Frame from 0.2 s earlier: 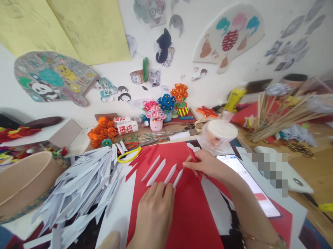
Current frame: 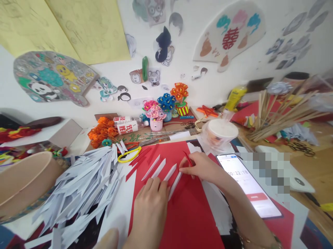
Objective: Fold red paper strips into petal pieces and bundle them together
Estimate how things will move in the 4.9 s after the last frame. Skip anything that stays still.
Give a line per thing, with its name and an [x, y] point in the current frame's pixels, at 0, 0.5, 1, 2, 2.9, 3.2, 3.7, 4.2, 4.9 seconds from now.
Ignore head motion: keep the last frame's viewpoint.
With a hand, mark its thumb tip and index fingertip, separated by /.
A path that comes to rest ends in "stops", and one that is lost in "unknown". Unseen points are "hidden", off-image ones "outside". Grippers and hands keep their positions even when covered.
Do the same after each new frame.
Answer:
folded white paper strip: [175, 185] [181, 190] [182, 192] [174, 179] [169, 188] stops
folded red paper strip: [189, 163] [192, 164] [191, 164] [188, 161] [191, 154] [184, 156] [169, 199] [165, 204] [170, 208]
folded red paper strip: [188, 198] [188, 198] [188, 198] [188, 198] [189, 200] [175, 208] [155, 203] [156, 202] [162, 202]
left hand: [163, 187]/[165, 194] [169, 192]/[168, 191] [166, 195]/[169, 195] [159, 183]/[162, 189] [176, 210]/[180, 217] [160, 226]/[165, 232] [153, 217]/[153, 230] [127, 204]/[132, 204] [126, 205]/[126, 209]
right hand: [180, 170]/[182, 171] [189, 177]/[186, 172] [188, 176]/[188, 175] [184, 169]/[182, 169] [182, 160]/[177, 154] [178, 160]/[173, 155] [154, 203]/[165, 212] [151, 204]/[166, 219] [157, 207]/[168, 224]

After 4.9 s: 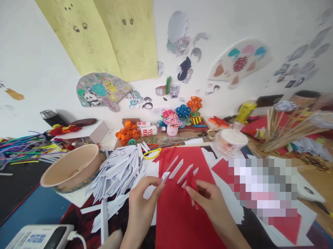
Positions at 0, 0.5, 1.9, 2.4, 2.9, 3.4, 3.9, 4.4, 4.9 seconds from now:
folded red paper strip: [195, 188] [193, 184] [193, 186] [192, 190] [191, 192] [206, 191] [206, 191] [192, 193] [192, 194]
folded red paper strip: [189, 183] [189, 184] [189, 185] [188, 187] [186, 190] [202, 189] [201, 189] [186, 190] [184, 196]
folded white paper strip: [164, 178] [183, 184] [181, 194] [180, 198] [180, 192] [165, 190] [164, 193] stops
left hand: [162, 182]/[161, 187] [175, 194]/[182, 192] [178, 194]/[179, 208] [177, 196]/[173, 217] [164, 212]/[172, 198] [157, 200]/[158, 204] [135, 190]/[135, 188] [181, 202]/[183, 203] [181, 203]/[180, 222]
right hand: [186, 185]/[193, 201] [181, 186]/[180, 190] [183, 184]/[186, 200] [182, 187]/[186, 205] [182, 187]/[187, 206] [198, 183]/[200, 199] [197, 184]/[198, 196] [184, 189]/[177, 190] [184, 194]/[179, 202]

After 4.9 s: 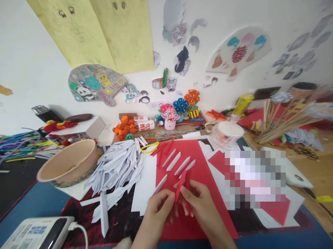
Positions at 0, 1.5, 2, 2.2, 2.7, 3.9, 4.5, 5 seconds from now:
folded red paper strip: [187, 185] [192, 190] [189, 189] [182, 187] [180, 185] [181, 196] [184, 195] [195, 187]
folded red paper strip: [180, 187] [156, 188] [161, 185] stops
folded white paper strip: hidden hidden hidden [135, 175] [166, 196] [171, 196] [173, 186] [166, 185]
left hand: [177, 193]/[176, 211] [154, 196]/[153, 199] [130, 182]/[130, 183] [132, 180]/[132, 184] [168, 200]/[170, 199] [172, 201]/[166, 220] [160, 206]/[165, 195] [154, 200]/[157, 195]
right hand: [180, 185]/[175, 193] [184, 178]/[183, 185] [182, 179]/[180, 185] [173, 182]/[170, 184] [170, 182]/[169, 190] [167, 192]/[170, 206] [176, 184]/[174, 189] [189, 176]/[185, 180]

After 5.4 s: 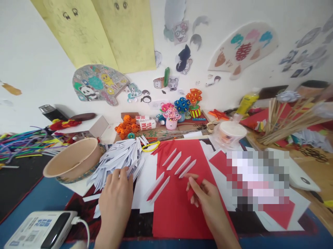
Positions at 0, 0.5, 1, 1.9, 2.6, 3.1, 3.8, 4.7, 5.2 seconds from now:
folded red paper strip: [195, 186] [184, 191] [193, 191] [205, 192] [206, 190] [195, 193] [201, 190] [185, 187] [176, 192]
folded red paper strip: [157, 188] [157, 188] [157, 188] [157, 188] [157, 173] [150, 181] stops
folded white paper strip: [156, 185] [156, 185] [156, 185] [156, 185] [154, 171] [150, 178] stops
folded white paper strip: [161, 189] [161, 189] [161, 189] [161, 189] [159, 177] [154, 182] stops
folded white paper strip: hidden [154, 195] [178, 204] [179, 205] [179, 204] [175, 197] [167, 183] [161, 187] [161, 187]
left hand: [129, 176]/[128, 170] [154, 185]/[150, 194] [181, 207]/[180, 208] [167, 199]/[169, 200] [153, 181]/[154, 175] [169, 202]/[174, 208] [162, 188]/[163, 187] [175, 203]/[179, 200] [164, 207]/[168, 204]
right hand: [190, 176]/[184, 180] [177, 183]/[169, 185] [177, 189]/[182, 199] [191, 183]/[189, 191] [192, 182]/[189, 188] [181, 185]/[179, 192] [188, 180]/[185, 186] [179, 191]/[173, 187] [170, 196]/[166, 194]

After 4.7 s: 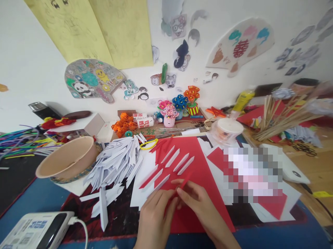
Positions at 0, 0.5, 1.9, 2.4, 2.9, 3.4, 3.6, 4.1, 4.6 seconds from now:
folded red paper strip: [184, 183] [175, 189] [160, 188] stops
folded white paper strip: hidden hidden hidden hidden [133, 170] [134, 167] [135, 166] [137, 161] [137, 162]
left hand: [174, 200]/[178, 196] [163, 204]/[167, 200] [149, 201]/[148, 196] [141, 192]/[140, 188] [131, 175]/[130, 174] [129, 174]/[127, 176] [128, 174]/[128, 177] [134, 172]/[135, 174] [134, 171]/[136, 176]
right hand: [178, 187]/[172, 184] [169, 193]/[165, 191] [175, 185]/[172, 176] [175, 188]/[170, 188] [170, 193]/[163, 193] [171, 187]/[165, 190] [163, 186]/[158, 188] [131, 168]/[133, 173] [133, 167]/[132, 165]

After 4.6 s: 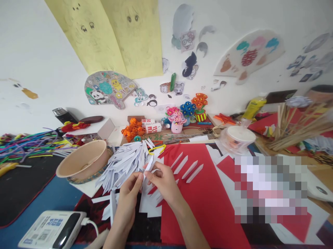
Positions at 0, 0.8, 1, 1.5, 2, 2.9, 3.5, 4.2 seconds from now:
folded white paper strip: [147, 167] [131, 169] [136, 171] [190, 206] [177, 199] [176, 195] stops
folded white paper strip: [151, 163] [147, 166] [146, 171] [149, 176] stops
left hand: [145, 175]/[145, 181] [137, 176]/[135, 179] [141, 181]/[139, 186] [178, 214]/[178, 231] [166, 211]/[169, 213] [167, 205]/[169, 205] [168, 205]/[170, 206] [168, 204]/[172, 204]
right hand: [144, 171]/[143, 169] [142, 172]/[142, 167] [143, 170]/[144, 161] [185, 201]/[187, 211] [192, 198]/[189, 193] [187, 197]/[181, 197] [188, 195]/[183, 197] [190, 193]/[183, 192]

